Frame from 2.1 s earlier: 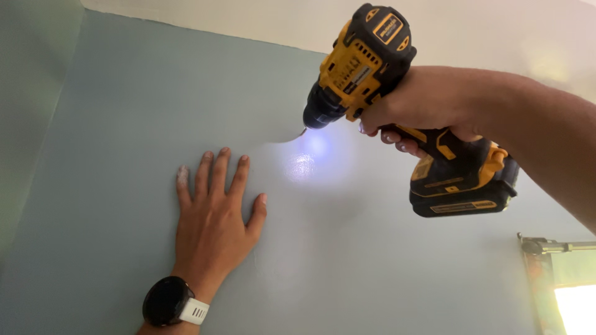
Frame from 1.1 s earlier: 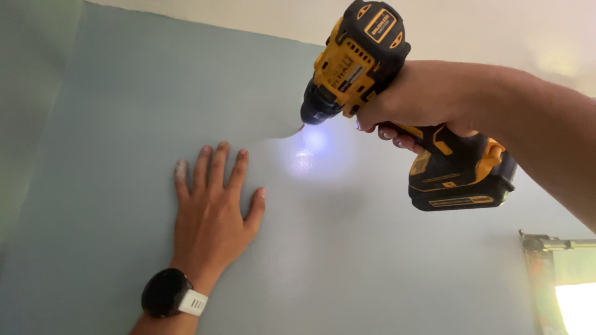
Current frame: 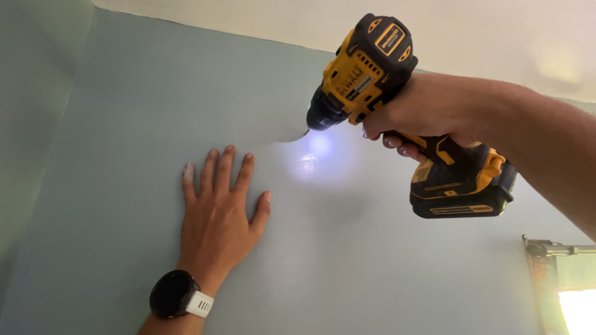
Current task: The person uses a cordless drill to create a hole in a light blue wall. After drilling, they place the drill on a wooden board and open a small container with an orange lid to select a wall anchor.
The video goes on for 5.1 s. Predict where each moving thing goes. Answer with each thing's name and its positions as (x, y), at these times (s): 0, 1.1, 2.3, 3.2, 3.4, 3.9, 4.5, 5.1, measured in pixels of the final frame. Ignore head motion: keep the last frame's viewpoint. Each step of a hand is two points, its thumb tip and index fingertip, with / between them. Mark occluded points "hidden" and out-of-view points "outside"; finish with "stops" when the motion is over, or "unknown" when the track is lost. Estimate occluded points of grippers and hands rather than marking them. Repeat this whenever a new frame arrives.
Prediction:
yellow and black cordless drill: (384, 98) (370, 124) (370, 122) (368, 128) (370, 129) (380, 123) stops
left hand: (267, 195)/(247, 157) (270, 211)/(250, 172) (271, 214)/(252, 175) (272, 210)/(251, 172) (274, 211)/(255, 171) (277, 207)/(256, 169) stops
right hand: (365, 139)/(364, 137) (361, 154)/(368, 152) (364, 153)/(373, 152) (358, 156)/(363, 154) (360, 158)/(367, 155) (366, 151)/(371, 149) (359, 152)/(373, 154) (358, 152)/(375, 153)

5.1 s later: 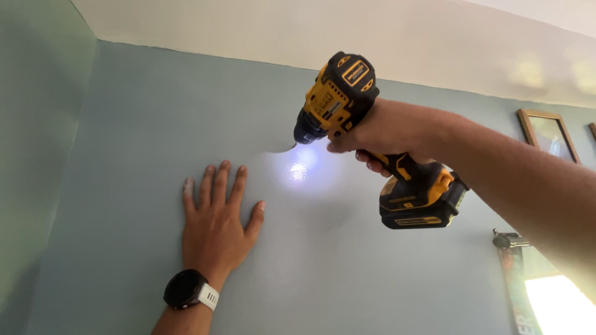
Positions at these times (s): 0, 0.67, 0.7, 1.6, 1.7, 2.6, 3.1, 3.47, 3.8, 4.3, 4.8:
yellow and black cordless drill: (352, 125) (351, 132) (352, 132) (531, 188) (564, 223) hidden hidden hidden hidden hidden hidden
left hand: (261, 205)/(241, 168) (261, 204)/(241, 169) (261, 204)/(241, 169) (263, 188)/(246, 155) (272, 194)/(254, 162) outside unknown
right hand: (329, 152)/(345, 152) (338, 160)/(341, 154) (338, 160)/(341, 154) (481, 204)/(496, 203) (497, 236)/(506, 233) unknown

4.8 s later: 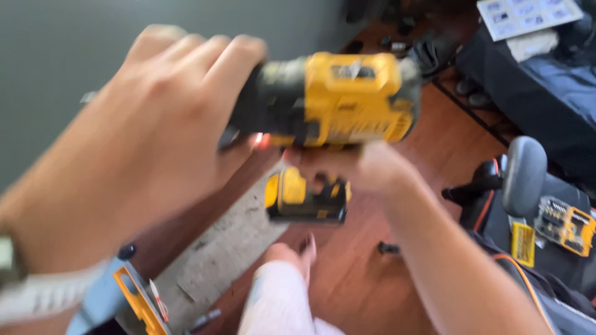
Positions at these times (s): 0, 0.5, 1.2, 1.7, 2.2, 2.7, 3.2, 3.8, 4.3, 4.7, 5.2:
yellow and black cordless drill: (328, 121) (396, 128) (340, 163) (337, 155) (340, 147) (323, 125) stops
clear plastic jar of screws and anchors: hidden hidden (337, 141) (337, 141) (337, 141) (338, 146) (358, 118) (410, 112) (430, 120) (429, 122) (425, 124)
orange jar lid: (338, 136) (338, 136) (338, 136) (338, 136) (338, 136) (338, 141) (371, 110) (417, 85) (444, 73) (454, 67) (452, 64)
left hand: (273, 142)/(258, 65) (335, 139)/(352, 126) (301, 180)/(313, 171) (320, 167)/(323, 168) (322, 166)/(327, 162) (316, 160)/(329, 140) (358, 158)/(354, 117) (396, 166)/(393, 112) (405, 172)/(406, 106) (403, 171)/(409, 101) (401, 173)/(409, 102)
right hand: (285, 159)/(272, 130) (329, 169)/(332, 159) (322, 202)/(317, 175) (326, 196)/(328, 177) (344, 175)/(342, 151) (333, 163)/(331, 139) (363, 151)/(360, 117) (401, 126)/(393, 81) (419, 99)/(413, 49) (447, 177)/(420, 169) (424, 161)/(430, 158)

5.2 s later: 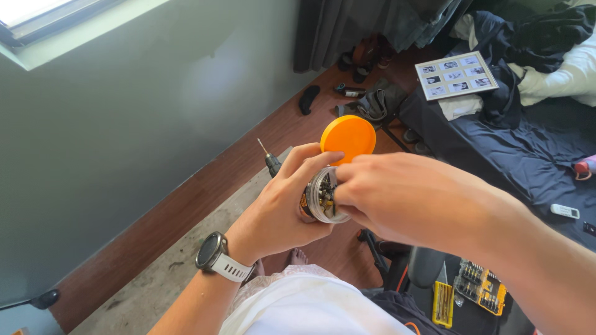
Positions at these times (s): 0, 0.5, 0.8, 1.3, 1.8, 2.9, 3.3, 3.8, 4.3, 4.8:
clear plastic jar of screws and anchors: (323, 195) (310, 188) (312, 190) (316, 187) (313, 187) (323, 182) (324, 181) (323, 181) (324, 181) (329, 183)
orange jar lid: (348, 140) (336, 130) (337, 130) (338, 128) (334, 126) (332, 121) (333, 119) (331, 119) (331, 119) (336, 118)
yellow plastic wall anchor: hidden hidden hidden hidden hidden (366, 162) (390, 164) (400, 165) (409, 166) hidden
left hand: (330, 227)/(339, 157) (328, 215)/(330, 145) (327, 219)/(331, 146) (328, 216)/(331, 143) (328, 213)/(330, 141) (333, 207)/(330, 138) stops
right hand: (351, 218)/(359, 215) (363, 208)/(356, 199) (366, 209)/(365, 203) (370, 209)/(370, 200) (363, 190)/(356, 180) (349, 192)/(365, 184) (350, 166)/(340, 168) (346, 172)/(338, 163) (365, 171)/(355, 168) (364, 198)/(347, 176)

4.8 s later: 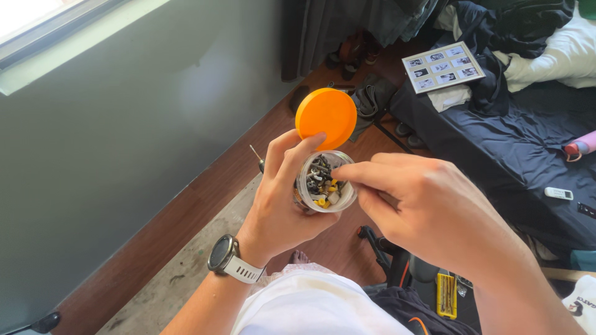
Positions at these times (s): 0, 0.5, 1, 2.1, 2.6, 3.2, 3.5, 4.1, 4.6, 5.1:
clear plastic jar of screws and anchors: (324, 182) (325, 186) (328, 193) (322, 204) (317, 209) (321, 210) (322, 210) (325, 207) (325, 201) (322, 197)
orange jar lid: (326, 118) (330, 120) (334, 127) (326, 135) (327, 140) (332, 142) (335, 142) (334, 138) (326, 137) (320, 134)
yellow plastic wall anchor: hidden hidden hidden hidden hidden hidden hidden (373, 201) (390, 171) (386, 169)
left hand: (333, 208)/(320, 136) (334, 215)/(327, 139) (342, 217)/(327, 149) (337, 228)/(317, 152) (338, 232)/(319, 156) (342, 232)/(323, 158) (344, 232)/(324, 158) (344, 231)/(325, 155) (340, 224)/(319, 155) (331, 224)/(313, 153)
right hand: (360, 194)/(342, 175) (361, 211)/(358, 196) (362, 234)/(348, 210) (361, 235)/(360, 215) (345, 227)/(350, 217) (348, 230)/(354, 219) (349, 232)/(349, 218) (343, 221)/(344, 209) (406, 160)/(394, 172) (399, 157)/(393, 165)

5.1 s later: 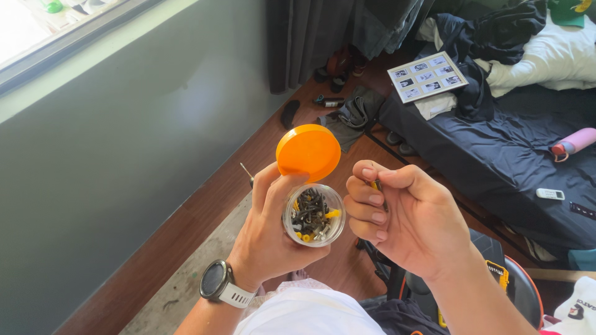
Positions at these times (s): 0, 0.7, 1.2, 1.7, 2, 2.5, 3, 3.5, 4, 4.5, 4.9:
clear plastic jar of screws and anchors: (314, 215) (313, 213) (313, 213) (316, 222) (317, 233) (319, 236) (320, 237) (320, 247) (316, 249) stops
orange jar lid: (308, 153) (306, 152) (306, 152) (312, 158) (315, 166) (319, 173) (320, 179) (321, 189) (329, 195) (329, 194) (324, 193)
yellow plastic wall anchor: (374, 185) (371, 197) (379, 210) hidden hidden hidden hidden hidden hidden hidden hidden
small dark screw: (381, 191) (366, 189) (364, 188) hidden hidden hidden hidden hidden hidden hidden hidden
left hand: (325, 242)/(302, 173) (322, 240)/(301, 172) (324, 241)/(299, 171) (334, 242)/(304, 178) (341, 246)/(308, 186) (340, 249)/(311, 190) (341, 253)/(312, 193) (339, 256)/(313, 201) (340, 261)/(316, 203) (336, 258)/(317, 204) (336, 258)/(317, 206)
right hand: (386, 174)/(380, 182) (422, 139)/(347, 183) (414, 141)/(346, 179) (357, 260)/(322, 235) (363, 265)/(330, 214) (370, 284)/(336, 235) (365, 283)/(322, 242) (357, 293)/(350, 275) (361, 281)/(346, 264) (330, 276)/(347, 265) (347, 265)/(346, 249)

